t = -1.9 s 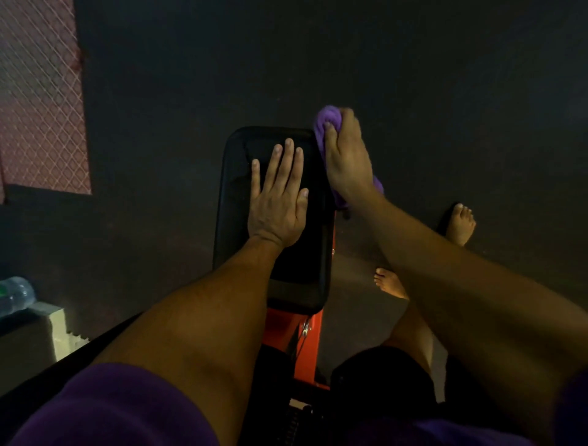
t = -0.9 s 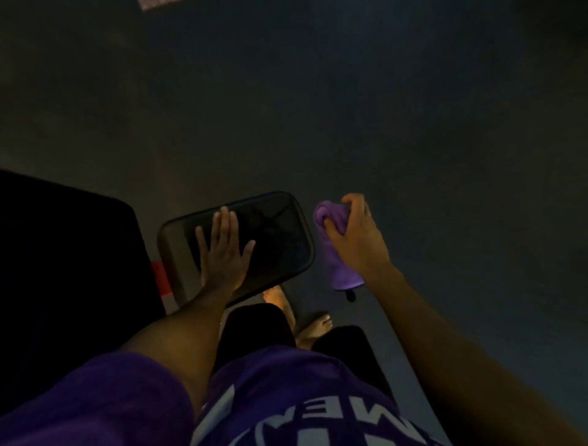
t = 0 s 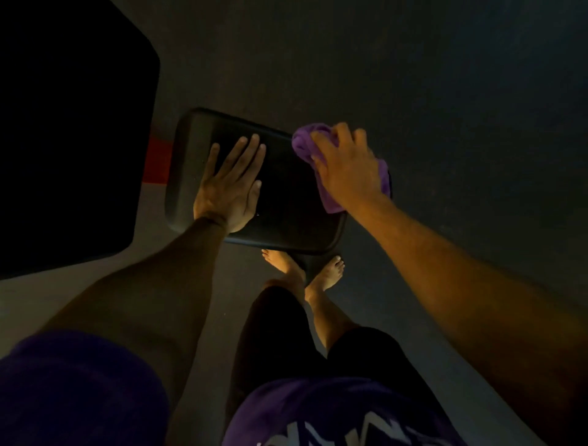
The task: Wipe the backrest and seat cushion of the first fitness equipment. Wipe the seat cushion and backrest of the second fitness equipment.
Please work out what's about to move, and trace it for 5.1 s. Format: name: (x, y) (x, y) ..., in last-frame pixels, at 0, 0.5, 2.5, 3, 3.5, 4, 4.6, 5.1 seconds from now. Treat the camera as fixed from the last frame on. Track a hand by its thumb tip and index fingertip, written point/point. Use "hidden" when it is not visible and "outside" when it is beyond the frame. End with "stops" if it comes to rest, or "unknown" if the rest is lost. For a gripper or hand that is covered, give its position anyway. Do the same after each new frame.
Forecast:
purple cleaning cloth: (334, 166) (337, 190) hidden hidden (297, 193) (317, 286) outside outside
right hand: (322, 164)/(319, 137) (326, 193)/(312, 168) unknown

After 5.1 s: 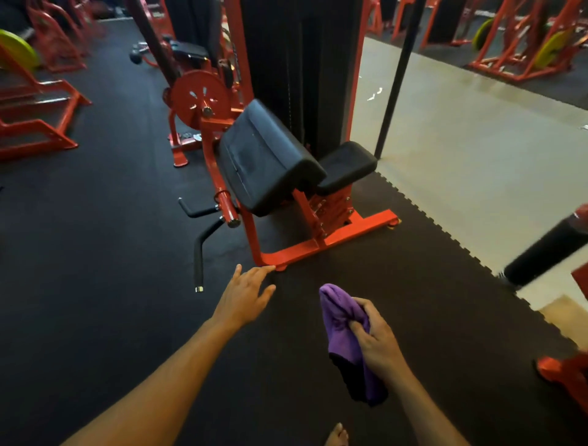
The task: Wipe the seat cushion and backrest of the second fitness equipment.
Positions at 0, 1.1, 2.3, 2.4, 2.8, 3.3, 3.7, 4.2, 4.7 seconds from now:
purple cleaning cloth: (349, 340) (339, 168) (373, 148) (366, 150) (354, 144) (352, 145) (379, 157) (359, 146) (364, 141)
left hand: (271, 287)/(271, 266) (297, 149)/(289, 137) (349, 152)/(340, 148) (348, 156)/(338, 153) (347, 159)/(338, 155) stops
right hand: (350, 328)/(341, 308) (342, 157)/(338, 147) (377, 148)/(370, 140) (371, 152)/(364, 145) (354, 143)/(350, 139) (354, 143)/(348, 139) (378, 155)/(374, 151) (355, 140)/(351, 141) (360, 138)/(355, 137)

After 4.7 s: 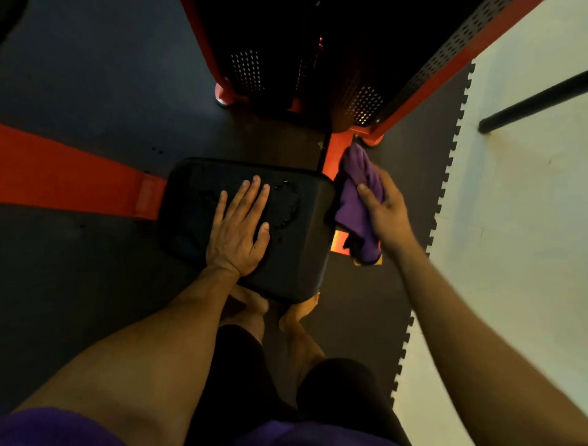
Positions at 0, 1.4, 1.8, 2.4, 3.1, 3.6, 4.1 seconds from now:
purple cleaning cloth: (356, 204) (217, 158) (232, 158) (189, 158) (211, 157) (169, 177) (169, 174)
left hand: (264, 221)/(260, 185) (210, 217)/(178, 204) (215, 217)/(185, 201) (216, 217)/(184, 201) (3, 274)/outside unknown
right hand: (357, 187)/(356, 168) (206, 154)/(196, 151) (223, 158)/(213, 155) (178, 154)/(172, 156) (197, 164)/(176, 157) (150, 207)/(153, 209) (147, 183)/(155, 181)

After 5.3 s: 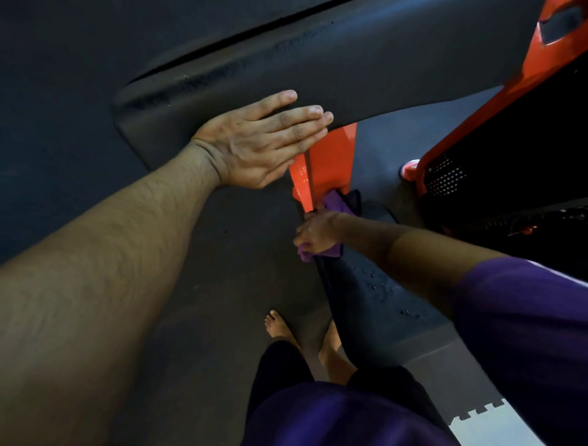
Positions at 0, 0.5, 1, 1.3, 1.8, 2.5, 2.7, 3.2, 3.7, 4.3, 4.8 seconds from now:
purple cleaning cloth: (329, 228) (316, 246) (304, 265) (293, 290) (280, 299) (313, 277) (331, 318) (330, 300) (340, 338) (364, 340) (421, 323)

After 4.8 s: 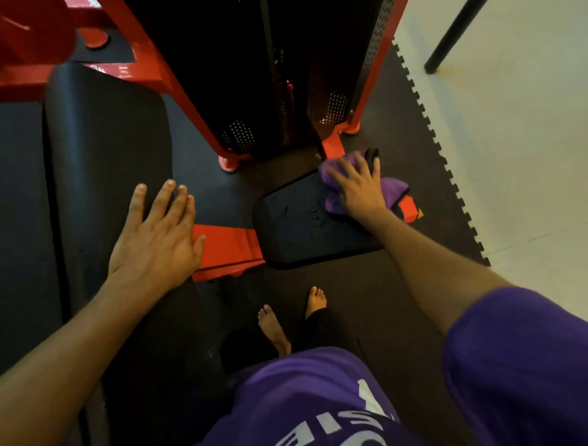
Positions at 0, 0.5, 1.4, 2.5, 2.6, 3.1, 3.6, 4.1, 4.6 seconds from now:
purple cleaning cloth: (358, 186) (353, 169) (345, 196) (329, 243) (321, 233) (284, 238) (276, 222) (284, 266) (206, 213)
left hand: (198, 234)/(181, 195) (200, 229)/(185, 185) (160, 225)/(131, 180) (157, 223)/(136, 184) (157, 222)/(135, 185) (157, 221)/(136, 183) (157, 223)/(137, 184) (149, 223)/(125, 182) (121, 221)/(57, 179)
right hand: (343, 195)/(335, 170) (340, 173)/(331, 156) (324, 214)/(319, 189) (327, 274)/(305, 252) (317, 261)/(299, 239) (282, 263)/(269, 260) (271, 244)/(256, 239) (273, 253)/(251, 249) (197, 196)/(164, 178)

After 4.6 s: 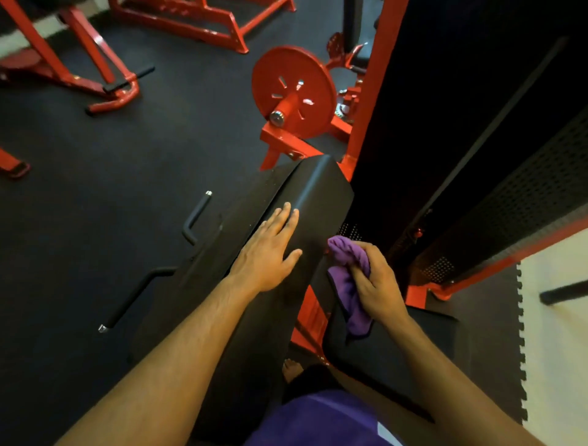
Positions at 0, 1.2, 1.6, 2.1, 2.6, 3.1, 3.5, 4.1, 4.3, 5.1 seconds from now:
purple cleaning cloth: (351, 283) (335, 182) (348, 196) (342, 214) (345, 205) (364, 182) (315, 201) (304, 249) (309, 252) (326, 239)
left hand: (299, 249)/(293, 207) (301, 241)/(271, 205) (301, 240)/(263, 220) (290, 249)/(259, 234) (293, 247)/(262, 231) (350, 159)/(336, 157) (307, 174)/(290, 156) (285, 242)/(266, 240) (284, 238)/(278, 240) (298, 254)/(269, 232)
right hand: (352, 268)/(346, 247) (327, 186)/(321, 166) (345, 210)/(334, 196) (342, 225)/(332, 215) (339, 200)/(325, 190) (359, 163)/(346, 157) (328, 185)/(323, 175) (323, 222)/(329, 216) (325, 222)/(328, 219) (332, 200)/(329, 206)

